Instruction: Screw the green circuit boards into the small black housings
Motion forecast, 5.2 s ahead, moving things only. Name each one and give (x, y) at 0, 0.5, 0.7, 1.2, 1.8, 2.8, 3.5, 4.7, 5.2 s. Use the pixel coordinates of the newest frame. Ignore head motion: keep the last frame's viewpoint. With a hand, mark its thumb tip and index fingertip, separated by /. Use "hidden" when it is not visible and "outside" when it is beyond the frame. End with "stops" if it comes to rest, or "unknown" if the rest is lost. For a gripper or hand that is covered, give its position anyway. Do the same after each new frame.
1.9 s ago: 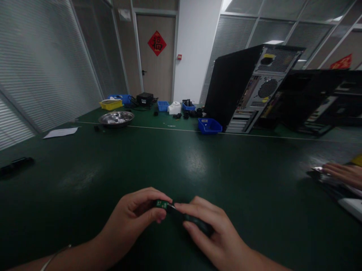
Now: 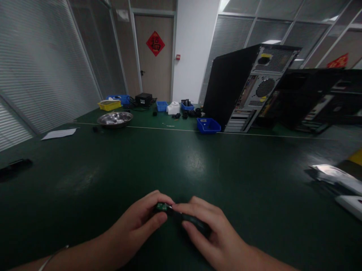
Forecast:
green-handled screwdriver: (190, 221) (191, 219) (191, 219) (191, 222) (196, 212) (178, 231) (191, 219) (186, 223) (197, 216)
small black housing: (163, 208) (161, 206) (161, 205) (162, 205) hidden (154, 228) (172, 219) (171, 217) (73, 142)
small green circuit board: (162, 207) (161, 206) (161, 205) (160, 204) hidden hidden (177, 220) hidden hidden
left hand: (167, 211)/(176, 211) (164, 210)/(174, 204) (165, 209)/(175, 205) (166, 207)/(176, 205) (162, 234)/(168, 243) (164, 248)/(165, 226) (180, 244)/(180, 216) (182, 226)/(180, 213) (77, 144)/(81, 140)
right hand: (187, 225)/(172, 209) (186, 223)/(172, 208) (186, 224)/(172, 208) (186, 226)/(171, 211) (193, 215)/(180, 200) (175, 246)/(173, 233) (177, 230)/(177, 220) (175, 234)/(171, 219) (188, 223)/(180, 211)

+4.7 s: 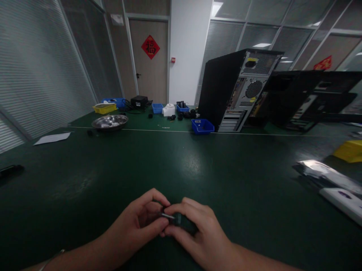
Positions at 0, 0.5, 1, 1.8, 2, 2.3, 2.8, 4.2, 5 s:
green-handled screwdriver: (177, 219) (187, 212) (190, 207) (185, 216) (185, 217) (184, 218) stops
small black housing: (163, 215) (67, 146) (67, 145) (152, 206) (152, 207) (153, 208) (156, 206) stops
left hand: (172, 222)/(171, 210) (71, 148)/(75, 144) (71, 149)/(77, 144) (153, 211)/(164, 208) (152, 215)/(163, 205) (155, 213)/(166, 204) (156, 204)/(165, 203) (157, 207)/(165, 206) (161, 208)/(168, 205)
right hand: (167, 230)/(163, 216) (179, 219)/(171, 209) (181, 213)/(175, 205) (179, 221)/(164, 206) stops

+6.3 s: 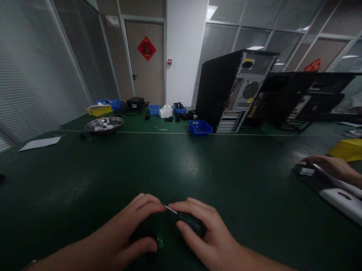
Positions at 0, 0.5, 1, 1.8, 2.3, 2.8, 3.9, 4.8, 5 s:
green-handled screwdriver: (184, 218) (169, 235) (174, 229) (184, 213) (184, 208) (186, 218) (191, 207) (178, 231) (178, 230)
small black housing: (148, 238) (148, 243) (152, 234) (158, 236) (160, 234) (156, 226) (156, 232) (160, 230) (159, 227)
small green circuit board: (160, 242) (159, 244) (166, 236) hidden hidden hidden hidden hidden (166, 237)
left hand: (156, 243)/(168, 220) (149, 265)/(155, 241) (152, 253)/(158, 229) (154, 258)/(169, 226) (159, 255)/(170, 225) (157, 245)/(164, 220) (156, 257)/(166, 226) (169, 252)/(164, 227) (169, 248)/(164, 225)
right hand: (180, 226)/(168, 210) (161, 261)/(158, 235) (171, 248)/(167, 230) (174, 221)/(169, 214) (175, 216)/(168, 205) (189, 228)/(173, 225) (191, 217)/(187, 210) (167, 250)/(166, 236) (164, 251)/(162, 233)

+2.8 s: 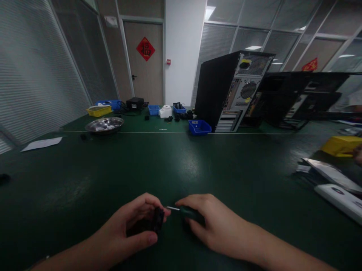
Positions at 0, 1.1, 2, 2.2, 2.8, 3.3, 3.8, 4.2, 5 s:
green-handled screwdriver: (187, 212) (191, 202) (179, 224) (179, 223) (180, 232) (172, 243) (174, 240) (186, 219) (186, 209)
small black housing: (158, 220) (159, 225) (162, 224) (161, 220) (165, 232) (164, 227) (163, 217) (75, 153) (147, 196)
small green circuit board: hidden hidden hidden (168, 229) hidden hidden hidden hidden (144, 197)
left hand: (160, 236)/(166, 214) (159, 248)/(168, 219) (171, 243)/(166, 221) (171, 239)/(165, 218) (168, 233)/(167, 221) (170, 234)/(169, 222) (166, 215)/(167, 204) (81, 153)/(85, 147) (148, 195)/(156, 189)
right hand: (190, 222)/(174, 219) (191, 212)/(187, 205) (169, 242)/(168, 229) (166, 242)/(164, 226) (170, 253)/(166, 231) (173, 253)/(167, 232) (173, 246)/(165, 224) (178, 229)/(172, 220) (183, 216)/(171, 198)

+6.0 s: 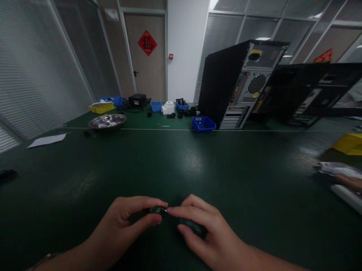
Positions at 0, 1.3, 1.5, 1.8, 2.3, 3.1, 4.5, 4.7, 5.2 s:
green-handled screwdriver: (188, 223) (187, 223) (188, 223) (186, 227) (186, 221) (188, 219) (191, 214) (191, 212) (178, 228)
small black housing: (158, 212) (160, 211) (158, 204) (160, 212) (159, 201) (159, 209) (157, 232) (155, 226) (156, 233)
small green circuit board: (157, 210) (157, 209) (154, 204) (158, 210) (156, 204) (158, 209) (169, 232) (169, 228) (171, 224)
left hand: (162, 218)/(169, 208) (162, 216)/(170, 209) (160, 210)/(164, 195) (163, 219)/(166, 205) (156, 206)/(168, 191) (156, 214)/(169, 205) (163, 246)/(179, 236) (165, 248)/(165, 228) (160, 251)/(167, 230)
right hand: (182, 229)/(166, 212) (184, 229)/(168, 213) (185, 230)/(169, 213) (183, 236)/(166, 216) (184, 228)/(167, 211) (182, 224)/(167, 210) (186, 218)/(173, 204) (186, 220)/(174, 202) (178, 240)/(164, 230)

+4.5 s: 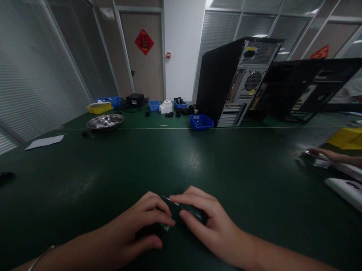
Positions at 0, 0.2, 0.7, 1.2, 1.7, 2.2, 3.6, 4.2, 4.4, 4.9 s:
green-handled screwdriver: (187, 209) (187, 207) (175, 224) (179, 214) (181, 212) (176, 217) (177, 217) (176, 215) (175, 216) (195, 198)
small black housing: (154, 227) (152, 222) (154, 229) (161, 220) (164, 215) (163, 222) (163, 220) (164, 218) (163, 216) (105, 150)
small green circuit board: (166, 227) (166, 223) (168, 219) (170, 216) (172, 212) hidden hidden hidden hidden (104, 150)
left hand: (160, 241)/(175, 231) (162, 242)/(162, 224) (158, 246)/(165, 225) (159, 239)/(170, 206) (166, 232)/(169, 211) (167, 239)/(172, 216) (168, 223)/(169, 211) (170, 220)/(174, 209) (170, 224)/(174, 209) (110, 156)/(113, 147)
right hand: (182, 214)/(169, 200) (182, 215)/(170, 198) (175, 235)/(162, 226) (180, 221)/(175, 221) (176, 219)/(176, 223) (168, 235)/(167, 222) (173, 230)/(165, 215) (172, 226)/(164, 213) (170, 228)/(160, 212) (186, 204)/(179, 195)

